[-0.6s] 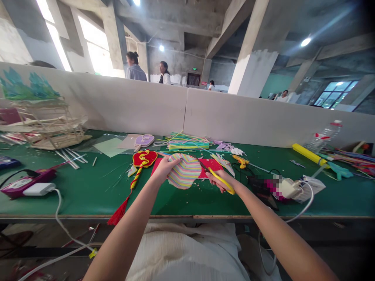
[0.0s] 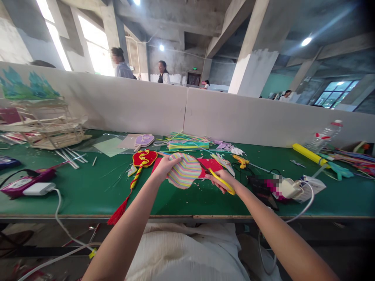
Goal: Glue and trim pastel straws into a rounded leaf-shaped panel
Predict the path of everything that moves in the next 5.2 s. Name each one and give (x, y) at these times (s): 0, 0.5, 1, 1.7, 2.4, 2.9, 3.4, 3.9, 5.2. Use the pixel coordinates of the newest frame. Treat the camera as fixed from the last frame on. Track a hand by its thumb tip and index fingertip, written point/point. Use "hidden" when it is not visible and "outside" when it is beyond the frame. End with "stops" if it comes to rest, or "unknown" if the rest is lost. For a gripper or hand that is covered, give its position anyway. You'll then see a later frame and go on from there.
left hand: (183, 158)/(181, 160) (184, 159)/(181, 160) (184, 159)/(182, 161) (186, 161)/(185, 163) (186, 160)/(184, 162) (186, 161)/(185, 163) (188, 162)/(186, 163) stops

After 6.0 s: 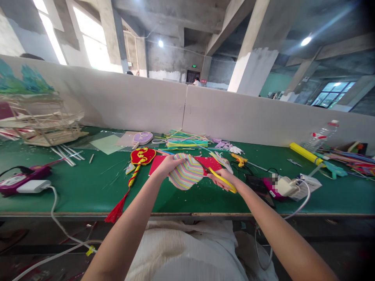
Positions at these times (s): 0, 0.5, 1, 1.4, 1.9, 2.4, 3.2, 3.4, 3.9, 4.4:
pastel striped leaf-shaped straw panel: (186, 172) (185, 172) (186, 171) (186, 167) (190, 169) (204, 150) (192, 156) (195, 152) (195, 168) (192, 165)
scissors with yellow and red handles: (216, 175) (215, 175) (217, 174) (219, 171) (224, 175) stops
left hand: (187, 160)/(184, 162) (187, 160)/(183, 162) (186, 160)/(184, 161) (182, 155)/(183, 156) (185, 158)/(187, 159) (170, 155)/(176, 156) (166, 157)/(180, 160) (167, 157)/(180, 160) (187, 163)/(188, 163) (184, 159)/(180, 161)
right hand: (205, 176)/(216, 183) (205, 177)/(216, 183) (207, 174)/(214, 183) (214, 172)/(218, 173) (200, 157)/(197, 160) (206, 151)/(204, 152) (201, 153)/(199, 154) (201, 153)/(199, 154) (203, 158)/(200, 159) (212, 152)/(207, 158)

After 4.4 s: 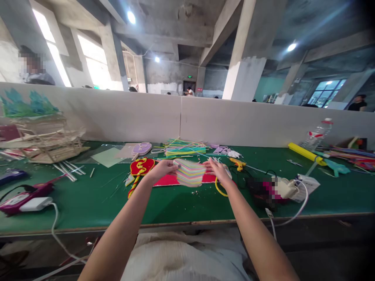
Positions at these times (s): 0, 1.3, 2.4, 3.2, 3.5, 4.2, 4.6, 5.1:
pastel striped leaf-shaped straw panel: (189, 173) (195, 160) (182, 175) (193, 167) (198, 166) (196, 166) (190, 170) (186, 177)
left hand: (181, 167)/(178, 169) (169, 157)/(176, 161) (167, 168)/(181, 167) (187, 176)/(188, 174) (181, 170)/(186, 172) (187, 176)/(186, 176) (185, 174)/(186, 174) (182, 173)/(182, 174)
right hand: (209, 158)/(204, 164) (201, 162)/(200, 164) (206, 166)/(192, 169) (200, 168)/(199, 164) (203, 167)/(204, 162) (202, 167)/(201, 164) (197, 169)/(196, 165) (196, 170)/(194, 172)

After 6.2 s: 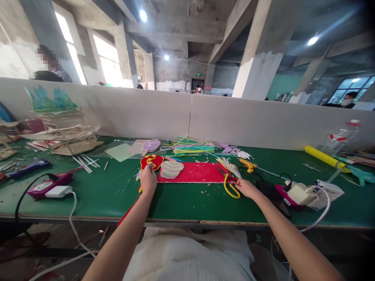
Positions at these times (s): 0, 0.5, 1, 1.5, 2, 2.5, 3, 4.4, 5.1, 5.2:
scissors with yellow and red handles: (229, 180) (212, 158) (191, 144) (190, 147) (191, 147) (191, 144) stops
left hand: (151, 168)/(153, 164) (146, 175)/(153, 172) (144, 174)/(151, 172) (168, 169)/(169, 166) (172, 161)/(172, 159) stops
right hand: (235, 185)/(236, 187) (218, 162)/(219, 163) (194, 146)/(195, 146) (195, 152)/(195, 152) (197, 153)/(198, 152) (195, 148)/(195, 148) (186, 156)/(185, 157) (200, 151)/(197, 151) (218, 150)/(217, 151) (213, 150)/(211, 151)

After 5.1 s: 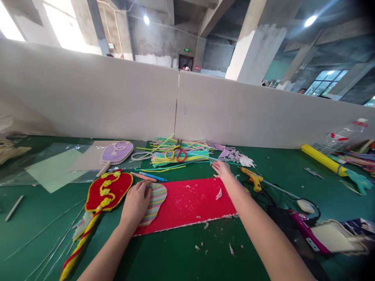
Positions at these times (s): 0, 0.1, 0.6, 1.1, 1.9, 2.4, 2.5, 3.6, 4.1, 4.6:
pastel striped leaf-shaped straw panel: (151, 204) (151, 204) (147, 203) (158, 201) (179, 202) (176, 202) (177, 201) (164, 200) stops
red rectangular mat: (182, 203) (182, 203) (182, 203) (189, 200) (190, 201) (189, 202) (189, 202) (180, 204) stops
left hand: (149, 187)/(151, 182) (149, 187)/(151, 183) (142, 185)/(143, 181) (150, 186)/(148, 183) (168, 190)/(169, 187) (165, 188)/(166, 186) (166, 188)/(166, 186) (156, 186)/(155, 183) stops
right hand: (215, 158)/(213, 159) (208, 158)/(206, 159) (210, 163)/(210, 162) (201, 181)/(199, 178) (215, 170)/(214, 167) (221, 184)/(218, 182) (227, 180)/(225, 178) (194, 186)/(192, 176) (207, 199)/(207, 181) (206, 274)/(199, 237)

